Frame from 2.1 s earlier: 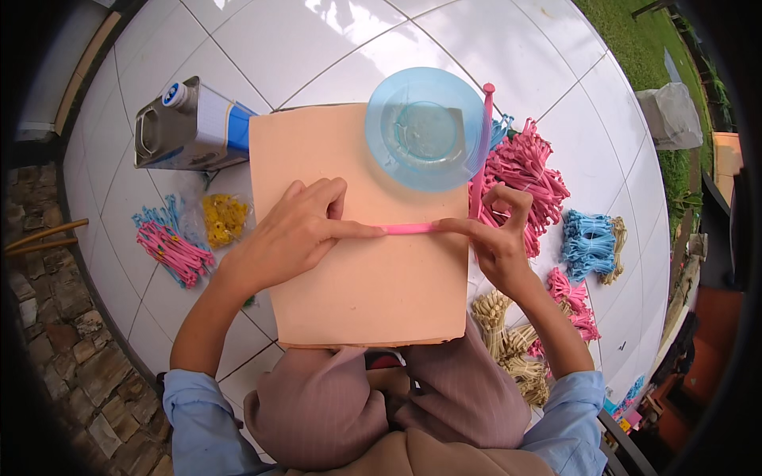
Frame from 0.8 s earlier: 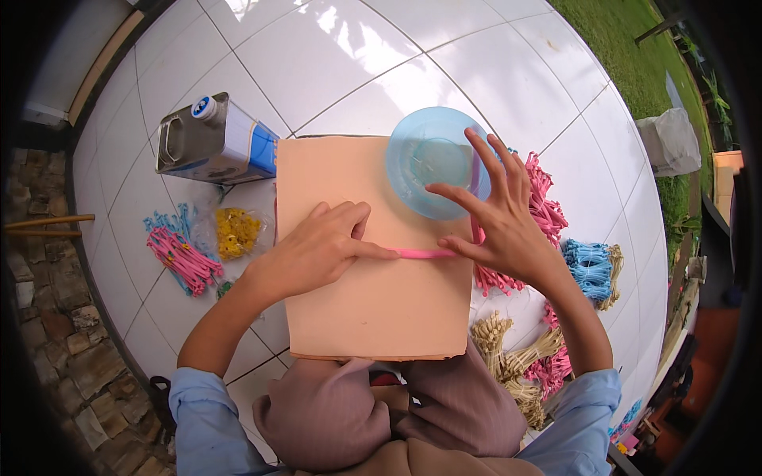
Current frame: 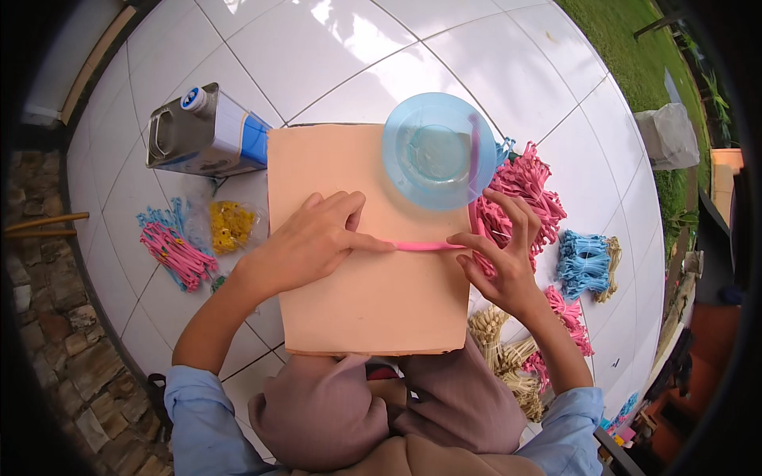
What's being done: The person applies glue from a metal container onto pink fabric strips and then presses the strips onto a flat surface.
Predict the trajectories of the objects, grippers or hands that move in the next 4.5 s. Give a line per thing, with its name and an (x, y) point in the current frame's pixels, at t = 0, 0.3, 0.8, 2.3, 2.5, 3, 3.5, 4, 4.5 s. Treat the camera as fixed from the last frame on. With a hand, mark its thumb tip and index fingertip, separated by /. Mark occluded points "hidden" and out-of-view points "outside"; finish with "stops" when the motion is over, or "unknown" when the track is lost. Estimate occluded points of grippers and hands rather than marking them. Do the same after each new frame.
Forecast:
pink fabric strip: (429, 246) (425, 245) (437, 243) (527, 465) (518, 469) (548, 460) (511, 289) (454, 234) (449, 230)
pink fabric strip: (474, 184) (472, 182) (471, 181) (553, 456) (547, 461) (663, 377) (484, 356) (490, 246) (479, 239)
left hand: (349, 245)/(389, 247) (348, 245)/(389, 247) (349, 244)/(388, 245) (487, 450)/(475, 462) (473, 449)/(438, 448) outside (469, 303)/(526, 298) (391, 251)/(415, 236) (388, 246)/(414, 228)
right hand: (465, 256)/(462, 238) (456, 256)/(457, 243) (474, 221)/(492, 196) outside/(677, 378) outside/(671, 398) (616, 408)/(636, 341) (497, 321)/(495, 238) (477, 250)/(489, 193) (473, 247)/(489, 195)

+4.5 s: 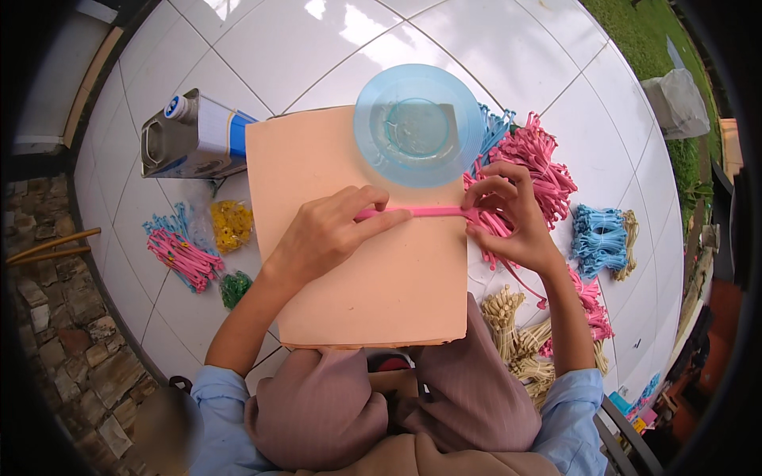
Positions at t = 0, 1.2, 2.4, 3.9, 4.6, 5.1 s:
pink fabric strip: (441, 212) (435, 211) (508, 287) (243, 219) (260, 251) hidden
pink fabric strip: (474, 219) (454, 212) (530, 288) (250, 215) (266, 252) hidden
left hand: (377, 233)/(402, 212) (378, 230)/(399, 211) (443, 285)/(451, 273) (247, 235)/(236, 215) (528, 252)/(529, 233) (472, 227)/(454, 204)
right hand: (470, 228)/(482, 170) (470, 236)/(437, 212) (536, 292)/(565, 245) (265, 246)/(274, 216) (540, 242)/(547, 216) (488, 237)/(505, 213)

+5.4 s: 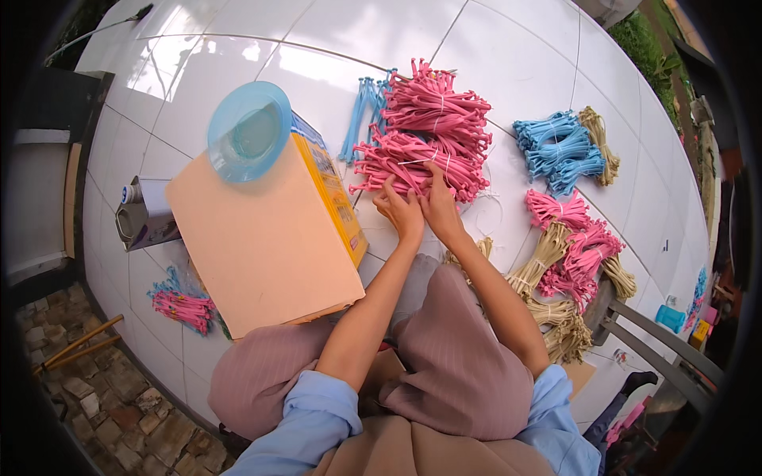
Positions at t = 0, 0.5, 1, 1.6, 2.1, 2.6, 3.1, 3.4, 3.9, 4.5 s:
pink fabric strip: hidden (459, 172) (372, 294) (426, 250) (425, 271) (303, 349) (243, 282) (225, 232) (319, 252) (301, 277)
pink fabric strip: hidden hidden (401, 241) (427, 222) (445, 242) (319, 344) (278, 259) (403, 120) (338, 264) (319, 283)
left hand: (411, 189)/(391, 172) (415, 176)/(372, 143) (383, 314)/(385, 218) (321, 294)/(364, 293) (123, 291)/(161, 166) (168, 383)/(148, 259) (70, 266)/(94, 212) (112, 266)/(132, 218) (159, 244)/(201, 155) (178, 260)/(170, 190)
right hand: (422, 192)/(427, 163) (524, 189)/(549, 107) unknown

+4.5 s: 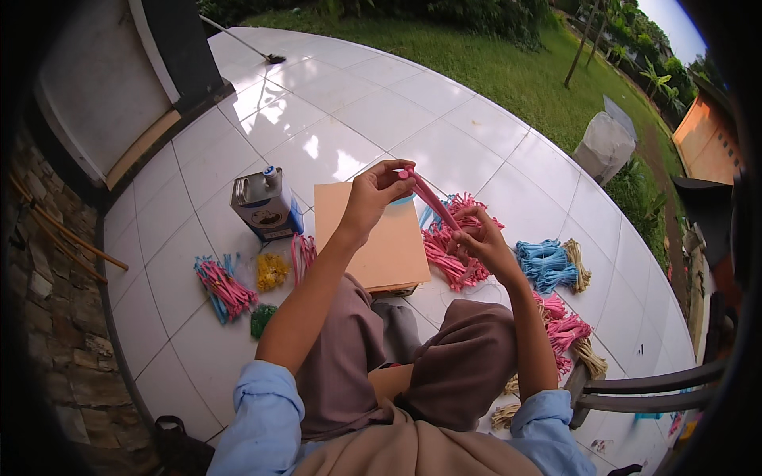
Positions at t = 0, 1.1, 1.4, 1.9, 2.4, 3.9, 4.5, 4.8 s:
pink fabric strip: (443, 214) (477, 174) (495, 217) (439, 194) (469, 182) (403, 231) stops
pink fabric strip: (449, 218) (486, 179) (497, 205) (491, 219) (541, 170) (425, 215) stops
left hand: (412, 182)/(410, 165) (499, 181)/(478, 195) (500, 228)/(480, 246) (460, 198)/(469, 202) (415, 159)/(423, 158) (357, 245)/(379, 238) (368, 243)/(385, 233) (380, 245)/(392, 233)
right hand: (451, 236)/(453, 220) (500, 203)/(515, 168) (494, 202)/(496, 170) (483, 201)/(493, 175) (520, 175)/(513, 167) (423, 226)/(427, 191) stops

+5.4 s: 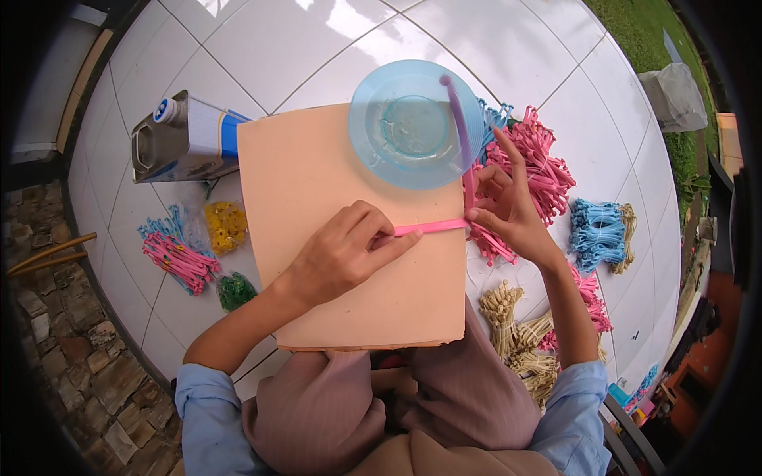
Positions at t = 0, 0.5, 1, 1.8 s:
pink fabric strip: (468, 184) (477, 181) (471, 147) (471, 179)
right hand: (466, 214)/(497, 133) (474, 205)/(499, 170) (459, 179)/(419, 147) (463, 238)/(449, 226)

